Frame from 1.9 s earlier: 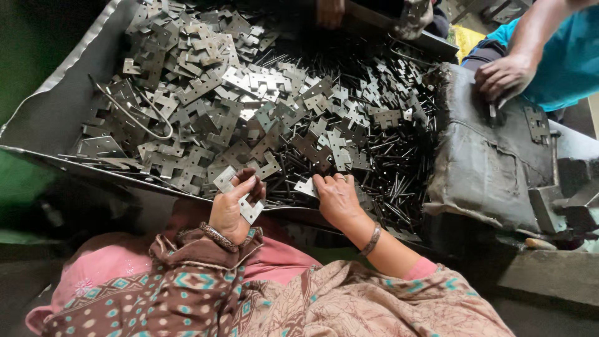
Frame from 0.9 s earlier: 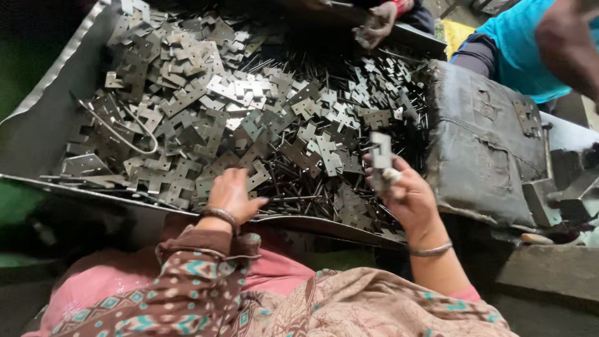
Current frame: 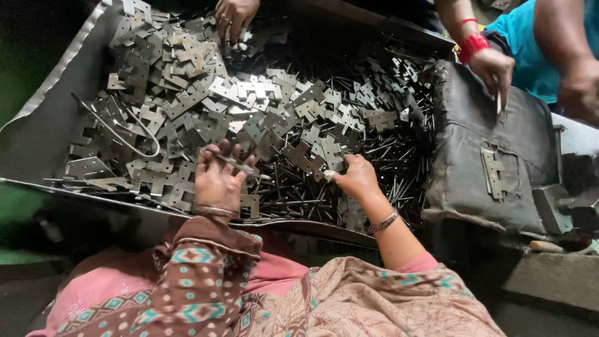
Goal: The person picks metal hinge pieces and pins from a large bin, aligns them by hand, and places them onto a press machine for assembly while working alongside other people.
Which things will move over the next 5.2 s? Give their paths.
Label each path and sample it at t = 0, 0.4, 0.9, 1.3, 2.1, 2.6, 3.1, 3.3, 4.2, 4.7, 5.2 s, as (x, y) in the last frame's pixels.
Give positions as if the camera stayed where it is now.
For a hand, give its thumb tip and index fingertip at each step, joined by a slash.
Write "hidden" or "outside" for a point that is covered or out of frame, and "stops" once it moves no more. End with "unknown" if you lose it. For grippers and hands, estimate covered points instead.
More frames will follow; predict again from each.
notched steel hinge leaf: (234, 164) (266, 158) (207, 149) (284, 198) (486, 171) (486, 171) (486, 171) (486, 171) hidden hidden hidden
notched steel hinge leaf: (341, 167) (339, 165) (388, 162) (287, 192) (496, 174) (496, 174) (496, 174) (496, 174) hidden hidden hidden
thin steel hinge pin: hidden hidden (253, 156) (278, 182) hidden hidden hidden hidden hidden hidden hidden
notched steel hinge leaf: hidden hidden hidden hidden (262, 180) (267, 182) (228, 164) (265, 156) (293, 198) (373, 184) (493, 160)
notched steel hinge leaf: hidden hidden hidden hidden hidden (339, 163) (350, 169) (371, 159) (299, 200) (380, 184) (501, 160)
left hand: (217, 151)/(220, 149) (275, 168)/(278, 149) (232, 145)/(235, 144) (264, 175)/(284, 170) (249, 188)/(254, 177) (270, 184)/(267, 178) (245, 181)/(242, 131) (272, 162)/(273, 147) (292, 177)/(295, 172) (251, 178)/(242, 156) (274, 179)/(272, 177)
right hand: (331, 175)/(347, 157) (349, 171)/(349, 158) (390, 155)/(393, 143) (308, 202)/(306, 163) (432, 160)/(448, 141) (334, 178)/(333, 151) (355, 175)/(356, 170) (379, 174)/(384, 167) (312, 213)/(305, 183) (389, 189)/(385, 172) (484, 162)/(493, 150)

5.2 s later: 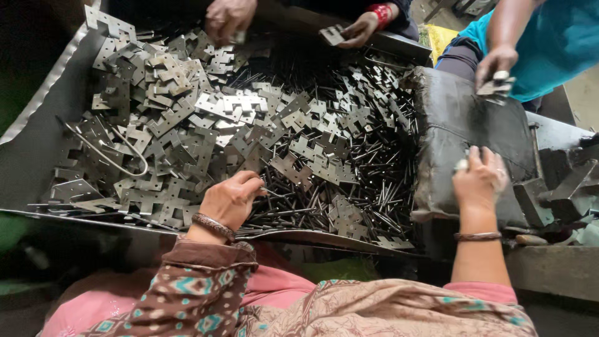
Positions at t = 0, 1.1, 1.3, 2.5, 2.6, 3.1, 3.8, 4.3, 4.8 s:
notched steel hinge leaf: hidden (269, 195) (222, 193) (458, 163) (464, 171) (464, 171) hidden hidden hidden
notched steel hinge leaf: hidden (345, 174) (379, 171) (466, 163) (473, 171) (473, 171) hidden hidden hidden
notched steel hinge leaf: hidden hidden hidden hidden (233, 181) (240, 168) (279, 179) (230, 191) (323, 181)
notched steel hinge leaf: hidden hidden hidden hidden hidden (333, 167) (354, 169) (343, 174) (331, 182)
left hand: (260, 189)/(257, 187) (269, 205)/(270, 195) (236, 176)/(240, 168) (217, 193)/(222, 187) (231, 185)/(231, 180) (249, 171)/(249, 164) (275, 184)/(273, 174) (243, 171)/(247, 161) (291, 194)/(277, 175)
right hand: (462, 161)/(470, 150) (368, 174)/(366, 163) (389, 159)/(387, 154) (438, 159)/(449, 138) (378, 167)/(381, 142) (340, 177)/(337, 164) (375, 172)/(373, 162) (352, 183)/(350, 165) (353, 189)/(348, 165)

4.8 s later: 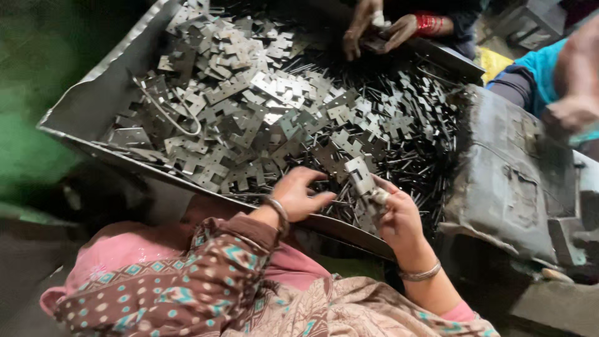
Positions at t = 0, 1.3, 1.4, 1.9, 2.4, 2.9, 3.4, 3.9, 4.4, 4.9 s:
notched steel hinge leaf: (360, 183) (502, 196) (502, 196) (502, 196) (502, 196) hidden hidden hidden hidden hidden
notched steel hinge leaf: (368, 184) (511, 199) (511, 199) (511, 199) (511, 199) hidden hidden hidden hidden hidden
notched steel hinge leaf: hidden (277, 156) (294, 180) (285, 184) (234, 170) (301, 190) (450, 167) (498, 196) hidden hidden
notched steel hinge leaf: hidden (378, 204) (375, 185) (325, 194) stops
notched steel hinge leaf: hidden hidden hidden (379, 160) (376, 185) (307, 186) (454, 159) (506, 196) hidden hidden
thin steel hinge pin: hidden hidden hidden hidden (264, 169) (285, 173) hidden hidden hidden hidden
notched steel hinge leaf: hidden hidden hidden hidden hidden hidden hidden hidden (202, 127) (273, 173)
notched steel hinge leaf: hidden hidden hidden hidden hidden hidden hidden hidden (357, 174) (382, 186)
left hand: (323, 190)/(311, 170) (285, 170)/(287, 157) (294, 184)/(290, 178) (280, 183)/(281, 183) (245, 158)/(246, 157) (290, 177)/(314, 175) (273, 157)/(261, 133) (254, 164)/(254, 145) (207, 137)/(193, 114) (265, 175)/(266, 173)
right hand: (384, 196)/(384, 173) (390, 210)/(388, 198) (390, 198)/(390, 187) (394, 176)/(395, 170) (397, 175)/(398, 170) (318, 196)/(313, 170) (460, 175)/(464, 158) (418, 175)/(429, 156) (352, 174)/(352, 164) (399, 190)/(399, 178)

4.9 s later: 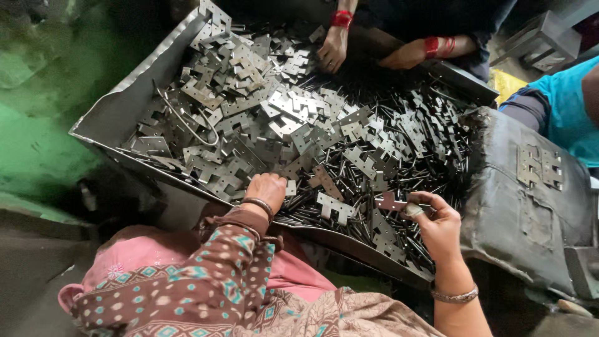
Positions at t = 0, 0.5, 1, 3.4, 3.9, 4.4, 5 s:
notched steel hinge leaf: (285, 187) (292, 180) (296, 215) hidden hidden hidden hidden
notched steel hinge leaf: (393, 203) (390, 212) (306, 224) hidden hidden hidden hidden
left hand: (278, 189)/(279, 187) (287, 183)/(288, 181) (290, 190)/(310, 197) unknown
right hand: (410, 207)/(410, 195) (399, 208)/(393, 203) (310, 236)/(302, 208) unknown

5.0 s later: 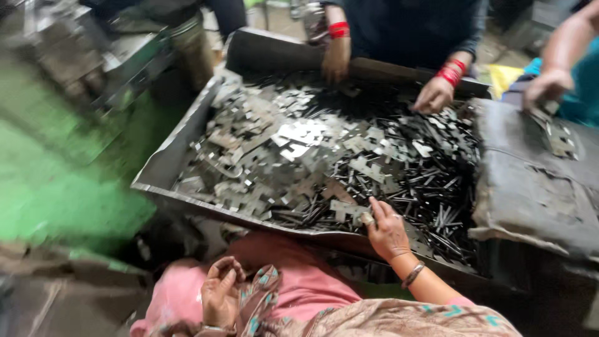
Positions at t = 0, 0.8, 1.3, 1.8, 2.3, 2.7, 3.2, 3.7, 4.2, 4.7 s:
notched steel hinge leaf: hidden hidden (320, 177) (302, 186) (330, 197) (326, 207) (436, 171) (506, 169) stops
notched steel hinge leaf: hidden (370, 164) (392, 162) (367, 174) (355, 189) (335, 196) (443, 166) (517, 172) stops
thin steel hinge pin: hidden hidden (326, 176) (284, 194) (337, 190) (330, 202) hidden hidden hidden hidden
notched steel hinge leaf: hidden hidden hidden hidden hidden hidden hidden hidden (339, 185) (410, 146)
left hand: (236, 276)/(233, 263) (320, 198)/(313, 179) (314, 190)/(313, 181) (277, 190)/(280, 189) (329, 197)/(334, 191) (326, 206)/(338, 199) (304, 184)/(285, 173) (301, 185)/(288, 178) (294, 199)/(285, 185) (290, 170)/(290, 172)
right hand: (367, 216)/(373, 196) (371, 181)/(370, 163) (390, 173)/(391, 159) (369, 190)/(369, 177) (363, 210)/(359, 206) (363, 221)/(341, 217) (451, 183)/(450, 168) (410, 176)/(415, 162) (353, 206)/(346, 196) (408, 172)/(412, 160)

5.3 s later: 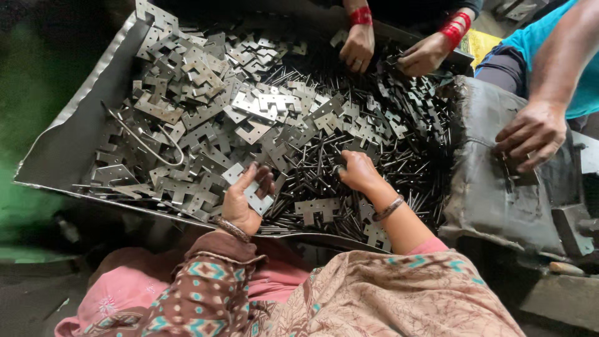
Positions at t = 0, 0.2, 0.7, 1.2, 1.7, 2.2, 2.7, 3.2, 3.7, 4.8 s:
notched steel hinge leaf: (248, 188) (263, 191) (290, 214) (424, 159) (504, 180) (504, 180) (504, 180) hidden hidden hidden
notched steel hinge leaf: (362, 166) (348, 173) (313, 192) (431, 155) (512, 182) (512, 182) (512, 182) hidden hidden hidden
notched steel hinge leaf: hidden hidden hidden hidden (279, 166) (264, 167) (290, 187) (263, 177) (390, 178) (513, 188)
notched steel hinge leaf: hidden hidden hidden hidden hidden (356, 163) (422, 161) (360, 169) (398, 176) (523, 192)
left hand: (248, 168)/(253, 166) (268, 172)/(270, 170) (276, 180)/(294, 182) (276, 169)/(238, 142) (285, 179)/(270, 162) (271, 175)/(268, 158) (287, 197)/(285, 189) (266, 158)/(272, 158) (331, 177)/(308, 147) (279, 155)/(279, 155)
right hand: (339, 170)/(342, 160) (338, 168)/(335, 159) (326, 199)/(320, 179) (434, 169)/(437, 152) (429, 166)/(430, 153) (365, 179)/(359, 165) (434, 154)/(417, 142) (356, 181)/(349, 157) (403, 176)/(394, 160) (379, 169)/(371, 161)

